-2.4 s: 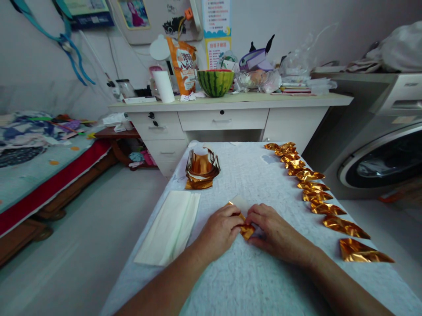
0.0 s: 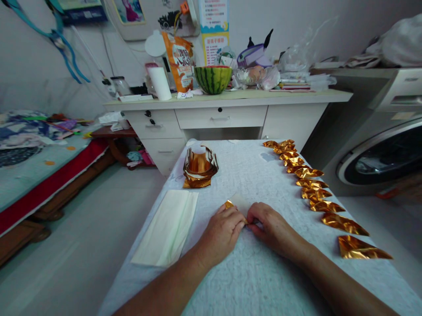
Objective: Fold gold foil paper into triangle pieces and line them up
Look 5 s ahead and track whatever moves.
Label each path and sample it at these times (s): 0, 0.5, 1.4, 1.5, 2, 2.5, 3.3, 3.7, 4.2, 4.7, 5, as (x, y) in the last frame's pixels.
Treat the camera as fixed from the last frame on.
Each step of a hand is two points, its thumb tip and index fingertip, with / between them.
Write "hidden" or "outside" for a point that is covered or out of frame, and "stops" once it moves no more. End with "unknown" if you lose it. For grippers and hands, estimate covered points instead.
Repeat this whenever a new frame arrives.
left hand: (243, 223)/(247, 228) (240, 222)/(243, 228) (236, 227)/(238, 230) (236, 227)/(239, 230) (237, 221)/(239, 226) stops
right hand: (254, 225)/(250, 227) (252, 224)/(250, 227) (250, 225)/(249, 229) (250, 226)/(249, 229) (249, 220)/(251, 228) (249, 219)/(251, 226) (248, 222)/(251, 227) (249, 220)/(250, 227) (250, 220)/(250, 225) (252, 220)/(249, 219) (245, 220)/(249, 217)

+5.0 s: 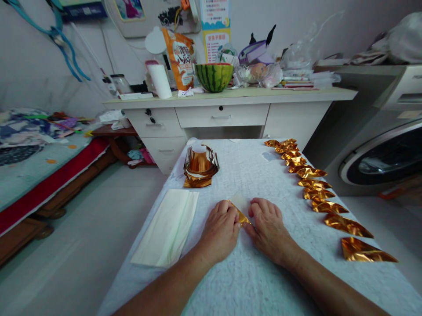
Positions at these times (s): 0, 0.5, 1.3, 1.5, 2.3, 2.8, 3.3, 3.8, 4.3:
gold foil paper sheet: (242, 213) (242, 214) (241, 215) (240, 214) (243, 211) (244, 203) (251, 207) (249, 208) (247, 210)
left hand: (236, 223)/(238, 225) (235, 223)/(238, 224) (233, 224)/(236, 199) (235, 225)/(232, 191) (236, 223)/(230, 188) (239, 214)/(225, 186) (230, 225)/(245, 202) (244, 223)/(254, 226) (246, 228)/(250, 232)
right hand: (246, 221)/(250, 218) (249, 221)/(249, 216) (253, 217)/(252, 207) (248, 226)/(250, 208) (252, 223)/(251, 210) (255, 208)/(254, 206) (260, 197)/(260, 198) (257, 209)/(257, 187) (255, 211)/(252, 214)

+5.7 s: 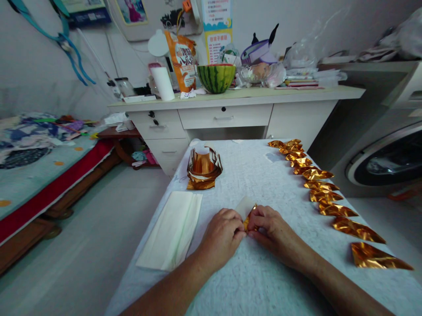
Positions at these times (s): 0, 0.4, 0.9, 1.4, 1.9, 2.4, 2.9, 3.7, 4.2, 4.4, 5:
left hand: (243, 233)/(245, 237) (238, 232)/(241, 234) (237, 229)/(239, 232) (235, 229)/(239, 232) (236, 229)/(238, 232) (236, 228)/(239, 230) (235, 230)/(238, 230) (233, 231)/(239, 228) (233, 230)/(239, 227) (233, 231)/(239, 224) (239, 228)/(240, 214)
right hand: (249, 232)/(250, 235) (249, 228)/(251, 234) (249, 225)/(250, 230) (248, 224)/(250, 230) (249, 222)/(250, 229) (249, 223)/(250, 228) (251, 224)/(247, 226) (253, 226)/(241, 217) (258, 225)/(237, 206) (262, 231)/(245, 203) (258, 213)/(256, 207)

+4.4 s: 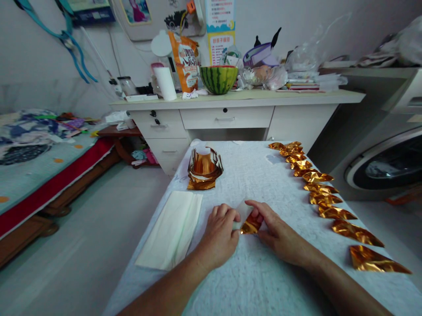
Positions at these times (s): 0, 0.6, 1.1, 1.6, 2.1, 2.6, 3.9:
gold foil paper sheet: (249, 220) (247, 218) (247, 220) (247, 207) (242, 207) (244, 210) (241, 220)
left hand: (233, 232)/(239, 225) (239, 229)/(240, 215) (240, 231)/(243, 213) (238, 221)/(227, 190) (237, 207)/(240, 206) (234, 208)/(233, 208) (233, 223)/(246, 212)
right hand: (262, 232)/(246, 204) (258, 214)/(256, 208) (257, 213)/(256, 208) (257, 209)/(256, 204) (251, 218)/(255, 200) (248, 223)/(253, 202) (257, 236)/(247, 243)

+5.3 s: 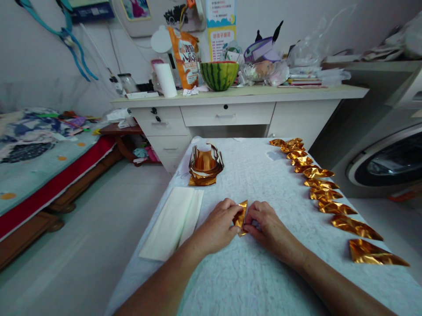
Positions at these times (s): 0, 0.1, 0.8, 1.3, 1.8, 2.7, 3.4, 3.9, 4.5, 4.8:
gold foil paper sheet: (242, 217) (242, 217) (242, 217) (241, 217) (241, 217) (243, 218) (244, 219) (249, 223) (251, 215) (253, 209)
left hand: (237, 228)/(249, 212) (237, 227)/(248, 213) (241, 229)/(246, 221) (242, 232)/(247, 220) (241, 233)/(245, 221) (243, 232)/(246, 220) (242, 232)/(247, 218) (241, 236)/(236, 217) (237, 219)/(238, 214) (236, 203)/(241, 199)
right hand: (246, 225)/(247, 228) (246, 225)/(247, 228) (247, 225)/(247, 227) (248, 224)/(246, 227) (247, 227)/(244, 224) (256, 224)/(249, 212) (252, 209)/(242, 199) (256, 211)/(251, 210) (257, 206)/(260, 209) (262, 200)/(265, 204)

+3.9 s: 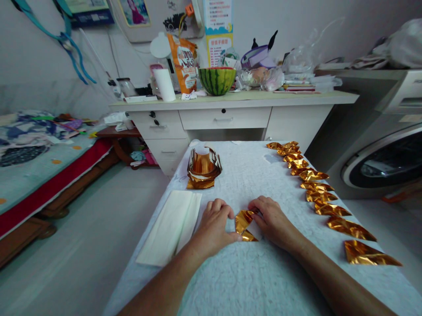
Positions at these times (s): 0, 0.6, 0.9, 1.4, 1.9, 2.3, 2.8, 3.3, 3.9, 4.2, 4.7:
gold foil paper sheet: (247, 226) (249, 218) (251, 212) (245, 217) (243, 224) stops
left hand: (239, 239)/(234, 220) (235, 222)/(236, 217) (234, 206)/(239, 202) (234, 205)/(233, 195) (236, 209)/(240, 210) (233, 211)/(239, 211) (229, 217)/(236, 220) (231, 225)/(237, 226) (231, 226)/(236, 229) (231, 227)/(236, 230) (231, 236)/(237, 235)
right hand: (254, 213)/(249, 213) (255, 208)/(258, 212) (260, 203)/(262, 206) (252, 215)/(252, 205) (252, 222)/(250, 214) (253, 222)/(242, 213) (252, 226)/(243, 232) (251, 228)/(243, 230) (249, 246)/(243, 239) (248, 244)/(242, 242) (250, 242)/(247, 239)

